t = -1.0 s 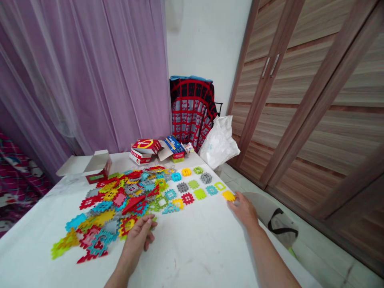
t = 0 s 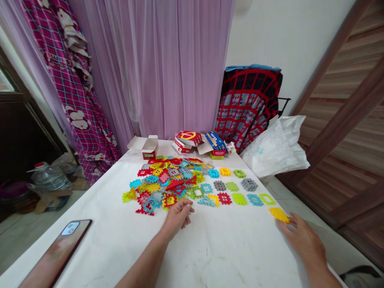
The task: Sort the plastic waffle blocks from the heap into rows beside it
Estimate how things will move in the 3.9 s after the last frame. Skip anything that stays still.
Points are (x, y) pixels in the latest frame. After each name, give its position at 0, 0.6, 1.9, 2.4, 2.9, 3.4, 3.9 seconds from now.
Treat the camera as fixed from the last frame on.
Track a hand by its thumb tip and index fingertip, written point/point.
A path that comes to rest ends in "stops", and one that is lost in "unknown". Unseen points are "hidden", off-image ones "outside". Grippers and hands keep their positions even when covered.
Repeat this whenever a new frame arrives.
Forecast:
red square waffle block: hidden hidden (144, 187) (188, 201) (185, 206) (184, 207) (191, 204)
blue lattice waffle block: (153, 203) (153, 203) (143, 212) (145, 208) hidden hidden hidden
left hand: (193, 204)/(192, 204) (180, 205)/(180, 208) (147, 183)/(148, 184) (185, 187)/(182, 184) (154, 193)/(153, 189) (155, 194)/(155, 189) (156, 193)/(156, 189)
right hand: (278, 218)/(288, 214) (281, 217)/(291, 214) (240, 201)/(236, 196) (212, 197)/(208, 194) (188, 213)/(191, 203) (187, 214)/(189, 203) (193, 212)/(196, 205)

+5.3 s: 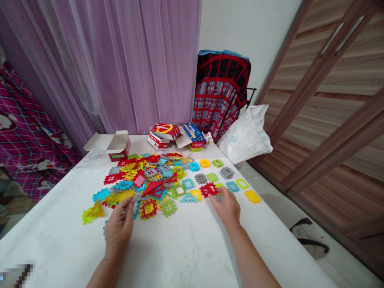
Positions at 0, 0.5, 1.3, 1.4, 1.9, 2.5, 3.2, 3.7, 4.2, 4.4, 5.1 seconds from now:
yellow frame waffle block: (196, 195) (196, 195) (196, 195) (196, 195) (196, 195) (196, 195) (189, 199) (186, 198) (189, 198) stops
right hand: (211, 194)/(216, 189) (207, 195)/(213, 190) (206, 195)/(212, 190) (206, 195)/(212, 189) (206, 195)/(212, 190) (207, 194)/(212, 190) (193, 204)/(189, 198) (190, 204)/(189, 203) (197, 197)/(193, 200) (197, 197)/(192, 203) (189, 206)/(191, 194)

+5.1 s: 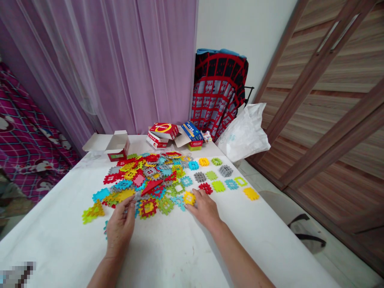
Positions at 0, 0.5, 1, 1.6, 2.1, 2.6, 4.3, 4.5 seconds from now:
yellow frame waffle block: (189, 198) (189, 202) (189, 201) (193, 199) (192, 199) (201, 183) (204, 162) (204, 162)
right hand: (189, 205)/(190, 193) (199, 203)/(188, 201) (193, 205)/(184, 198) (195, 206)/(198, 199) (195, 206)/(197, 199) (203, 189)/(207, 181) (205, 164)/(210, 159) (205, 164)/(210, 159)

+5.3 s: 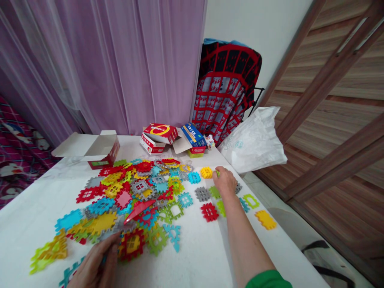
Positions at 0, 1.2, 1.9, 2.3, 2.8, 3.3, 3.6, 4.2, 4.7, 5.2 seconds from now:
green frame waffle block: (175, 210) (175, 210) (175, 210) (175, 210) (175, 210) (175, 210) (169, 196) (153, 227) (173, 211) (172, 217)
left hand: (116, 252)/(120, 237) (115, 251)/(119, 238) (117, 248)/(121, 235) (118, 243)/(123, 231) (116, 242)/(123, 229) (117, 240)/(122, 226) (120, 244)/(124, 228) (135, 246)/(139, 230) (125, 244)/(129, 231) (118, 244)/(124, 229)
right hand: (215, 173)/(216, 170) (217, 175)/(214, 176) (212, 172)/(205, 171) (192, 181)/(186, 179) (176, 194)/(171, 182) (179, 188)/(172, 177) (172, 199)/(171, 189) (156, 228)/(162, 216) (180, 204)/(181, 201) (154, 251)/(159, 236)

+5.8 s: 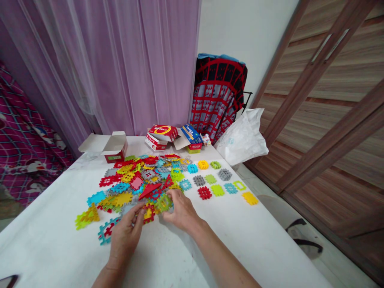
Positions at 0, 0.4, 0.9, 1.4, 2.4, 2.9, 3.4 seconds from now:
green lattice waffle block: (164, 204) (157, 206) (154, 207) (153, 210) (158, 209) (157, 209) (162, 206)
left hand: (144, 212)/(144, 205) (148, 209)/(148, 207) (147, 209)/(147, 206) (147, 209)/(145, 210) (152, 214)/(152, 203) (151, 212)/(151, 207) (148, 209)/(148, 205)
right hand: (165, 214)/(164, 196) (159, 215)/(157, 198) (157, 216)/(157, 197) (160, 219)/(153, 202) (156, 221)/(159, 201) (156, 220)/(159, 203) (160, 215)/(163, 200)

